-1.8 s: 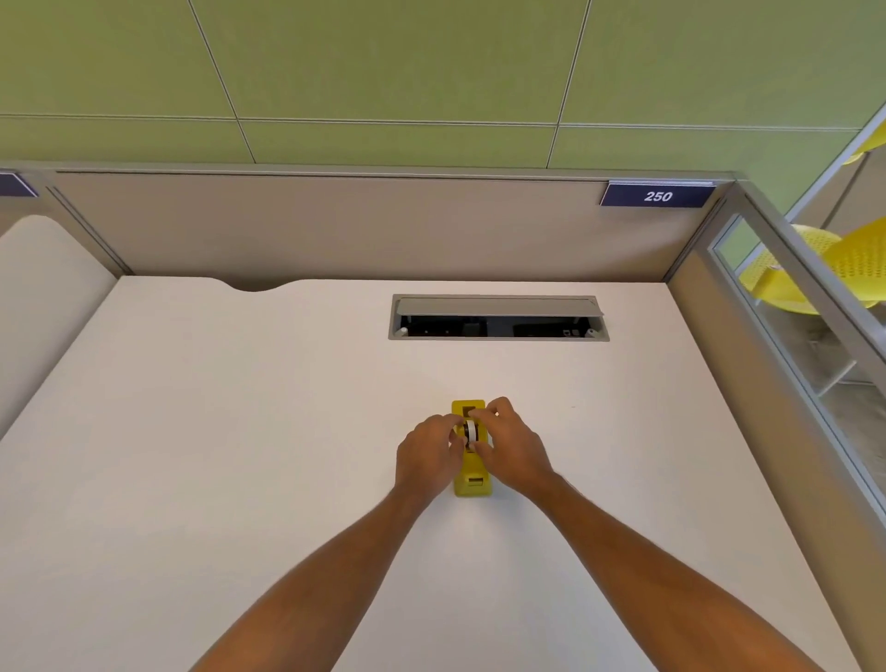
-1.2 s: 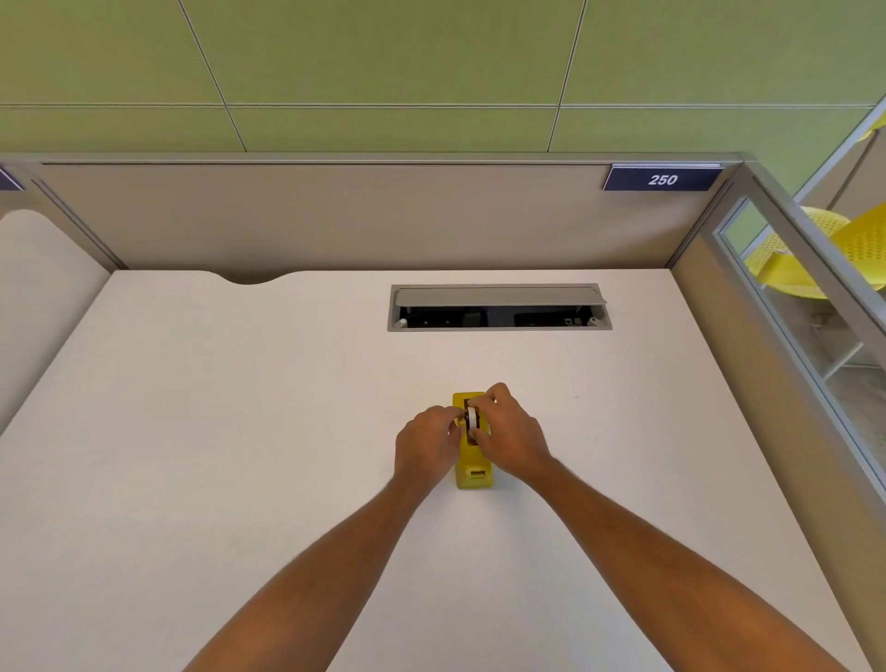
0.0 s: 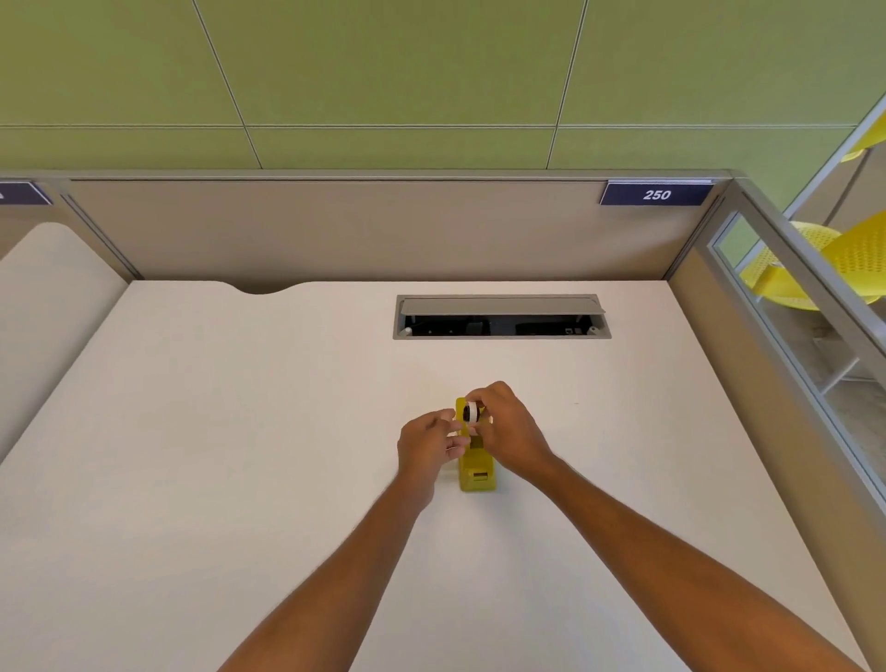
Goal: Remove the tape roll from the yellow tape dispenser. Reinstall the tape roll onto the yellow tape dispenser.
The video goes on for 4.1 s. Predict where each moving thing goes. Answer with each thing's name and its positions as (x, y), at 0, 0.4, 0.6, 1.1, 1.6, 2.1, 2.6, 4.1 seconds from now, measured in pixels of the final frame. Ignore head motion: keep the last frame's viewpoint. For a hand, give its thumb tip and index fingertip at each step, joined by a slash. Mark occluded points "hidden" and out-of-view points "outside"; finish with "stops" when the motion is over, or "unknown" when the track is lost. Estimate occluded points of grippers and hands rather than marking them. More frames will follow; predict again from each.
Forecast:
white tape roll: (472, 412) (469, 423) (468, 433) (468, 442) (460, 442) (457, 450) (443, 439) (369, 446)
black tape spindle: (467, 413) (463, 424) (462, 435) (465, 444) (454, 444) (449, 452) (418, 475) (380, 472)
left hand: (446, 421)/(457, 418) (456, 431)/(465, 428) (456, 440)/(467, 436) (460, 447)/(470, 443) (445, 444)/(458, 437) (449, 434)/(462, 446) (425, 454)/(443, 461) (378, 472)/(384, 463)
right hand: (481, 427)/(470, 407) (470, 443)/(464, 414) (467, 452)/(463, 421) (466, 460)/(460, 427) (459, 462)/(457, 432) (457, 468)/(450, 434) (438, 455)/(440, 421) (394, 433)/(395, 409)

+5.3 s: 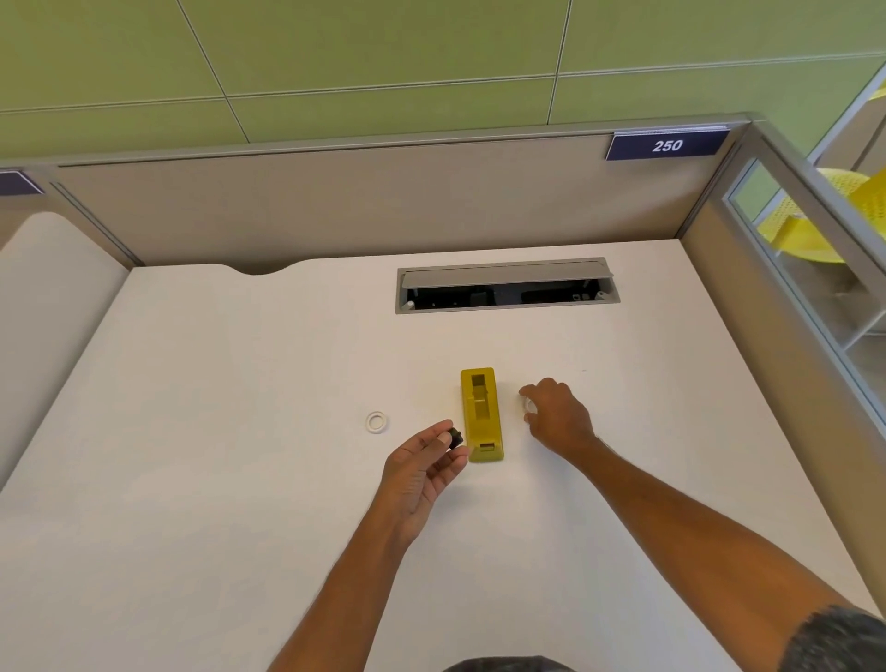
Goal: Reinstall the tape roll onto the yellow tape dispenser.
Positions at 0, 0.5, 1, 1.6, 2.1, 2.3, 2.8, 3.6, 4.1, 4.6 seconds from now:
black tape spindle: (454, 438) (458, 429) (471, 424) (464, 437) (463, 442) (463, 440) (468, 423) (469, 407) (477, 393) (477, 393)
clear yellowish tape roll: (530, 405) (513, 398) (482, 421) (470, 430) (471, 435) (471, 433) (475, 422) (475, 408) (480, 394) (481, 395)
left hand: (450, 442)/(453, 431) (452, 430)/(454, 419) (466, 428)/(469, 414) (461, 438)/(463, 427) (460, 439)/(463, 431) (460, 435)/(463, 429) (454, 420)/(478, 432) (466, 412)/(484, 416) (448, 420)/(467, 426) (438, 427)/(456, 431)
right hand: (531, 413)/(527, 392) (508, 405)/(514, 388) (483, 431)/(482, 406) (472, 447)/(471, 412) (469, 458)/(466, 415) (468, 457)/(466, 414) (474, 445)/(471, 406) (475, 425)/(473, 392) (479, 411)/(478, 377) (479, 407)/(480, 376)

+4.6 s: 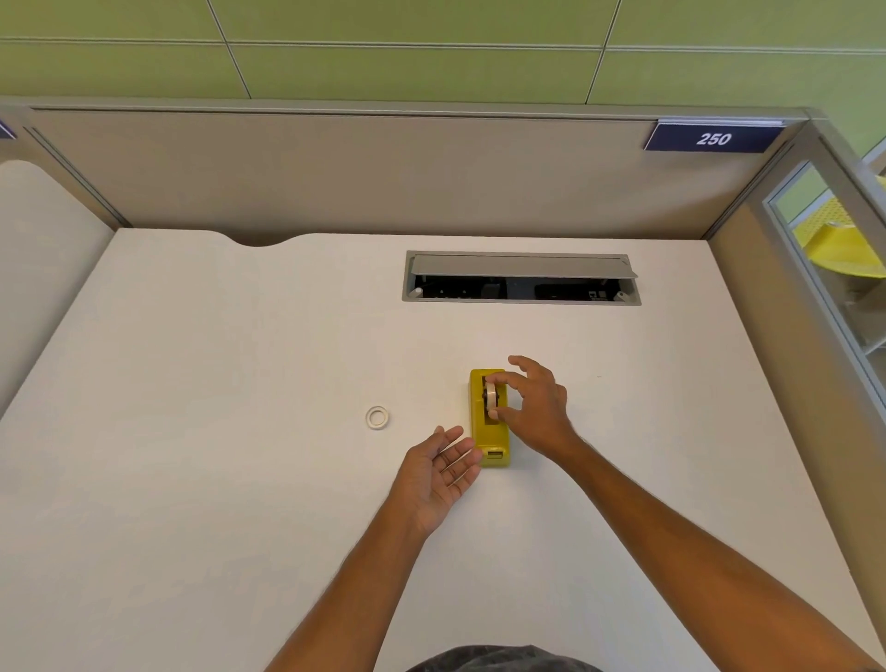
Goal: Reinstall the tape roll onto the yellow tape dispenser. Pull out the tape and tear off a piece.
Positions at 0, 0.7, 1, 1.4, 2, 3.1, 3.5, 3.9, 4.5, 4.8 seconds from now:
left hand: (445, 432)/(463, 436) (449, 439)/(458, 435) (463, 398)/(470, 393) (475, 388)/(477, 378) (487, 398)/(485, 403) (491, 395)/(488, 393) stops
right hand: (489, 412)/(492, 379) (492, 415)/(489, 384) (496, 417)/(491, 388) (497, 412)/(505, 380) (494, 404)/(500, 416) stops

